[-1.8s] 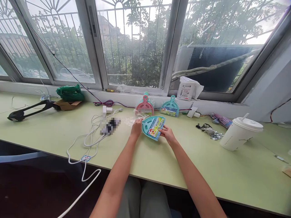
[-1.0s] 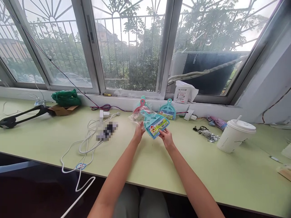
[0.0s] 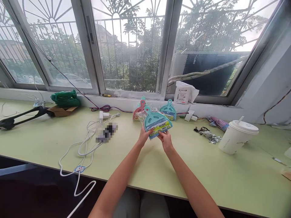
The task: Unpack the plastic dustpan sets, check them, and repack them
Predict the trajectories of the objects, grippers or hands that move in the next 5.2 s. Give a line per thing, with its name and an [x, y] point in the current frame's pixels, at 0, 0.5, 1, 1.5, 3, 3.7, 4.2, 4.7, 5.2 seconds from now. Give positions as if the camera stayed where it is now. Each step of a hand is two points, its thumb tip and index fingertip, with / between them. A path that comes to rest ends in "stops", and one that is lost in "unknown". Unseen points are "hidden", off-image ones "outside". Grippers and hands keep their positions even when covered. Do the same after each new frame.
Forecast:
teal dustpan and brush set: [156, 122] [160, 125] [161, 123] [162, 123] [150, 129] [148, 131] [151, 133] [154, 131] [160, 129]
clear plastic bag: [149, 119] [155, 121] [159, 120] [160, 121] [150, 129] [148, 131] [151, 133] [154, 131] [159, 129]
left hand: [154, 129]/[149, 120] [157, 132]/[152, 120] [155, 128]/[156, 126] [157, 130]/[157, 128] [145, 130]/[146, 129] [141, 130]/[143, 129] [146, 134]/[148, 132] [150, 137]/[150, 129] [155, 136]/[155, 134]
right hand: [158, 131]/[161, 129] [166, 127]/[167, 127] [167, 127]/[168, 127] [169, 126]/[169, 125] [161, 134]/[161, 135] [161, 133]/[160, 133] [164, 132]/[162, 134] [165, 132]/[164, 132] [171, 131]/[170, 130]

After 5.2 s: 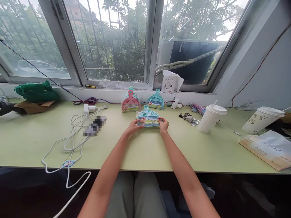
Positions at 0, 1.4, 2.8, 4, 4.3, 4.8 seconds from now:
teal dustpan and brush set: [148, 118] [143, 114] [132, 103] stops
clear plastic bag: [148, 118] [142, 114] [132, 103] stops
teal dustpan: [156, 101] [156, 101] [155, 101] [139, 121] [141, 121] [147, 122]
teal brush with blue bristles: [156, 99] [156, 99] [156, 99] [139, 119] [140, 118] [145, 120]
colorful label card: [155, 105] [155, 105] [154, 106] [140, 126] [143, 125] [150, 125]
clear plastic bag: [156, 101] [156, 101] [155, 101] [138, 122] [140, 122] [145, 125]
left hand: [144, 125]/[144, 122] [136, 120]/[134, 114] [131, 112]/[129, 103] [136, 120]/[136, 120] [137, 120]/[133, 115] [137, 119]/[139, 122]
right hand: [159, 119]/[158, 118] [150, 118]/[153, 112] [160, 107]/[164, 106] [145, 127]/[145, 129] [150, 122]/[149, 127] [151, 123]/[154, 121]

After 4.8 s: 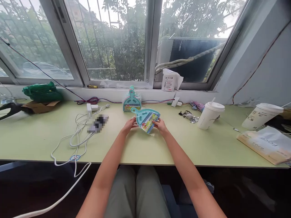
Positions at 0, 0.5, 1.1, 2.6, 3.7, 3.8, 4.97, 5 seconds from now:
teal dustpan: [147, 119] [157, 115] [149, 117] [140, 122] [140, 127] [142, 126] [153, 131] [153, 132]
teal brush with blue bristles: [145, 117] [155, 113] [147, 116] [156, 125] [162, 131] [162, 129] [153, 130] [153, 130]
colorful label card: [150, 122] [159, 118] [152, 121] [175, 122] stops
clear plastic bag: [145, 122] [100, 106] [104, 116] stops
left hand: [137, 116]/[140, 120] [107, 114]/[105, 117] [133, 116]/[136, 117] [133, 118]/[134, 121] [132, 122]/[130, 125] [134, 123]/[132, 125] [142, 126]/[145, 127] [142, 126]/[145, 127]
right hand: [151, 121]/[154, 118] [160, 119]/[162, 118] [154, 120]/[156, 118] [159, 115]/[158, 119] [161, 126]/[161, 124] [161, 124]/[161, 121] [149, 126]/[149, 123] [149, 126]/[149, 123]

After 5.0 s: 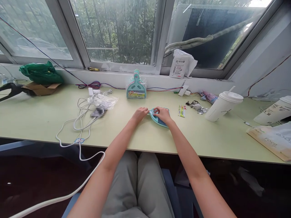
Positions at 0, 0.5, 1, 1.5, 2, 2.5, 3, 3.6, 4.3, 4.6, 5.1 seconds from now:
teal dustpan: [158, 120] [160, 117] [153, 108] [141, 102] [140, 103] [141, 104] [146, 104] [148, 104] [154, 104] [151, 106] [147, 110]
teal brush with blue bristles: [158, 118] [159, 114] [153, 107] [141, 102] [140, 102] [141, 104] [145, 102] [146, 102] [152, 102] [149, 104] [145, 109]
colorful label card: [182, 111] [182, 111] [182, 111] [157, 110] [156, 112] [159, 104] [149, 107] [151, 107] [158, 106] [155, 107] [152, 110]
clear plastic bag: [106, 102] [106, 102] [106, 102] [106, 102] [106, 102] [106, 102] [106, 102] [106, 102] [112, 111] [113, 109] [120, 106]
left hand: [146, 114]/[149, 115] [144, 112]/[149, 113] [151, 109]/[148, 104] [136, 102]/[136, 101] [136, 102]/[135, 100] [139, 104]/[137, 102] [144, 108]/[142, 104] [144, 105]/[145, 103] [122, 108]/[122, 109] [125, 110]/[125, 108] [126, 108]/[129, 104]
right hand: [154, 114]/[154, 111] [155, 115]/[154, 112] [168, 106]/[170, 102] [161, 113]/[156, 111] [159, 114]/[156, 110] [159, 106]/[158, 103] [145, 112]/[145, 104] [152, 109]/[153, 106] [158, 108]/[160, 105] [156, 109]/[158, 106] [154, 111]/[154, 108]

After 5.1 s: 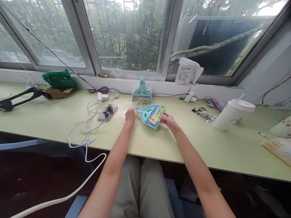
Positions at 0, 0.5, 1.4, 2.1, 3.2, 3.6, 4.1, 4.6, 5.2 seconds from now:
teal dustpan: [152, 116] [150, 115] [159, 106] [160, 105] [154, 107] [154, 108] [155, 107] [153, 107] [150, 110]
teal brush with blue bristles: [150, 114] [148, 113] [158, 104] [159, 103] [152, 105] [153, 104] [154, 104] [151, 105] [148, 108]
colorful label card: [157, 115] [154, 116] [161, 111] [162, 109] [158, 111] [159, 112] [162, 110] [161, 109] [158, 109]
clear plastic bag: [126, 111] [139, 101] [148, 101] [154, 100] [146, 101] [145, 102] [147, 105] [146, 107] [143, 109]
left hand: [131, 113]/[135, 109] [140, 112]/[147, 108] [150, 109]/[155, 111] unknown
right hand: [159, 117]/[160, 113] [155, 117]/[155, 114] [161, 113]/[164, 110] [162, 112]/[165, 110] [157, 115]/[159, 112] [157, 115]/[159, 112] [157, 115]/[159, 112] [156, 115]/[158, 112] [155, 116]/[155, 112]

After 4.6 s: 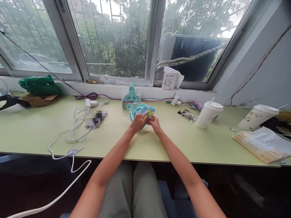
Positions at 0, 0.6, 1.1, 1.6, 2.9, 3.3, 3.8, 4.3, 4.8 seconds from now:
teal dustpan: [142, 112] [140, 115] [142, 112] [146, 109] stops
teal brush with blue bristles: [140, 110] [137, 112] [140, 110] [145, 107] stops
clear plastic bag: [135, 112] [132, 114] [135, 110] hidden [146, 114] [146, 114] [147, 115] [147, 113] [146, 113]
left hand: [145, 120]/[147, 119] [144, 119]/[150, 109] [146, 121]/[152, 112] unknown
right hand: [145, 119]/[147, 116] [144, 120]/[144, 117] [147, 117]/[147, 114] [150, 115]/[152, 112] [149, 118]/[152, 116] [149, 119]/[151, 116] [149, 119]/[152, 116] [150, 118]/[153, 115] [150, 118]/[151, 117]

